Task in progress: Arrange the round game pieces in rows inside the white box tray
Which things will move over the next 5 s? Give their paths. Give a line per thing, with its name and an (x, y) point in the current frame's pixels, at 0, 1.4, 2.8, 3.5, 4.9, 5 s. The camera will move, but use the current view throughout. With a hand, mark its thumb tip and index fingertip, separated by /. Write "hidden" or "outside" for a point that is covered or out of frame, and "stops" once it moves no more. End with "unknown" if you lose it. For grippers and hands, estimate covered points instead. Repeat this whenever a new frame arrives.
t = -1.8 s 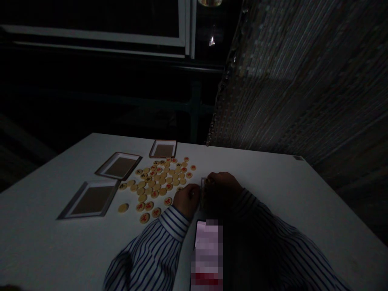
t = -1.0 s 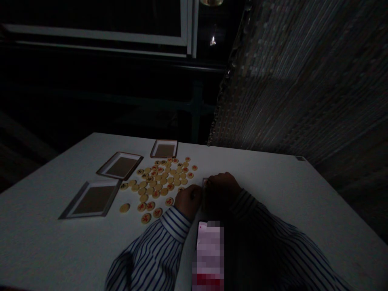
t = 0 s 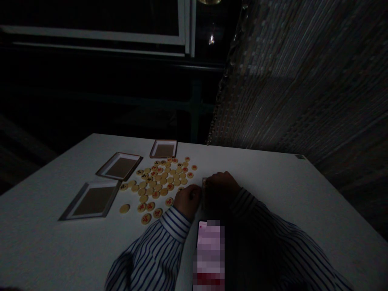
left hand: (198, 191)/(202, 190) (198, 191)/(202, 191) (198, 191)/(201, 190) (197, 191)/(201, 190) (203, 214)/(205, 205) (203, 214)/(205, 205)
right hand: (208, 185)/(212, 186) (208, 193)/(209, 188) (207, 185)/(209, 183) (210, 185)/(208, 181) (235, 196)/(229, 190) (235, 196)/(230, 191)

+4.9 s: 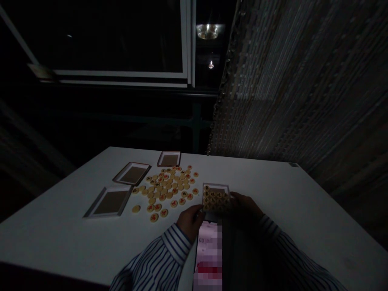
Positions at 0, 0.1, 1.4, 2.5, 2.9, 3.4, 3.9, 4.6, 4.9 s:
round wooden game piece with dark character: hidden hidden hidden (182, 169) (182, 164) (188, 166) (198, 177) (207, 184) (207, 185)
right hand: (231, 199)/(227, 194) (232, 199)/(227, 195) (186, 172)/(184, 169) (181, 170)/(182, 169) (182, 166)/(182, 164) (189, 169)/(188, 165) (199, 181)/(198, 176) (214, 185)/(210, 180) (214, 185)/(210, 184)

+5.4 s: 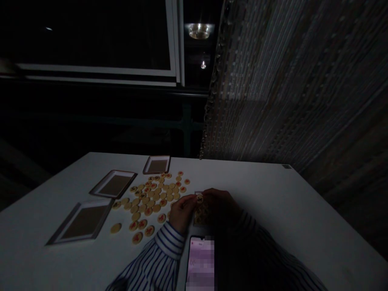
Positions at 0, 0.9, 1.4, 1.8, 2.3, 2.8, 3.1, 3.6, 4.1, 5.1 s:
round wooden game piece with dark character: (199, 196) (200, 199) (199, 200) (199, 199) (199, 199) (199, 199) (199, 197) (207, 193) (207, 195) hidden
right hand: (205, 198)/(201, 196) (204, 199)/(200, 198) (204, 199)/(200, 198) (203, 199)/(200, 197) (203, 204)/(199, 197) (201, 206)/(197, 198) (201, 203)/(198, 200) (210, 198)/(207, 194) (208, 197)/(208, 193) (208, 198)/(210, 199)

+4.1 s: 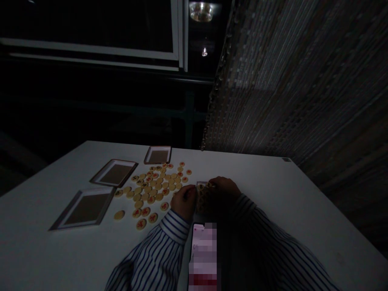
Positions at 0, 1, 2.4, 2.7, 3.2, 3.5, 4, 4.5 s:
left hand: (195, 191)/(195, 187) (195, 191)/(195, 188) (195, 191)/(196, 188) (195, 191)/(196, 189) (191, 191)/(190, 187) (181, 194)/(181, 188) (158, 193)/(158, 187) (126, 186)/(124, 181)
right hand: (211, 188)/(210, 183) (210, 188)/(211, 189) (209, 189)/(211, 190) (209, 189)/(211, 189) (217, 180)/(214, 177) (219, 180)/(215, 177) (203, 178)/(199, 176) (175, 173)/(173, 174)

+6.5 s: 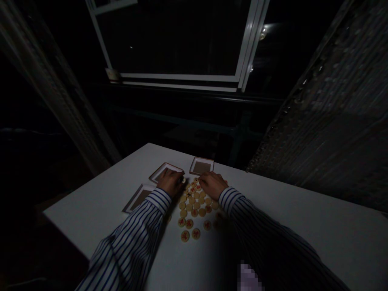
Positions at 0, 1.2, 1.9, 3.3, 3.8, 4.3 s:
round wooden game piece with dark character: (184, 179) (213, 199) (233, 212) (249, 223) stops
left hand: (183, 182)/(185, 175) (212, 203)/(213, 190) (233, 217)/(234, 203) (246, 230)/(248, 217) (249, 233)/(251, 220) (247, 231)/(247, 217)
right hand: (200, 181)/(198, 181) (237, 198)/(230, 193) (258, 214)/(250, 207) (258, 229)/(254, 227) unknown

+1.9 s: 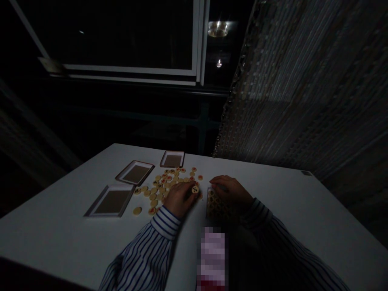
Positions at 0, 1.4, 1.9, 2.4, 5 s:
round wooden game piece with dark character: (195, 190) (209, 196) stops
left hand: (195, 194)/(196, 183) (207, 203)/(208, 192) (209, 204)/(211, 193) (208, 203)/(207, 192) (207, 197)/(207, 195)
right hand: (214, 187)/(209, 183) (215, 199)/(213, 198) unknown

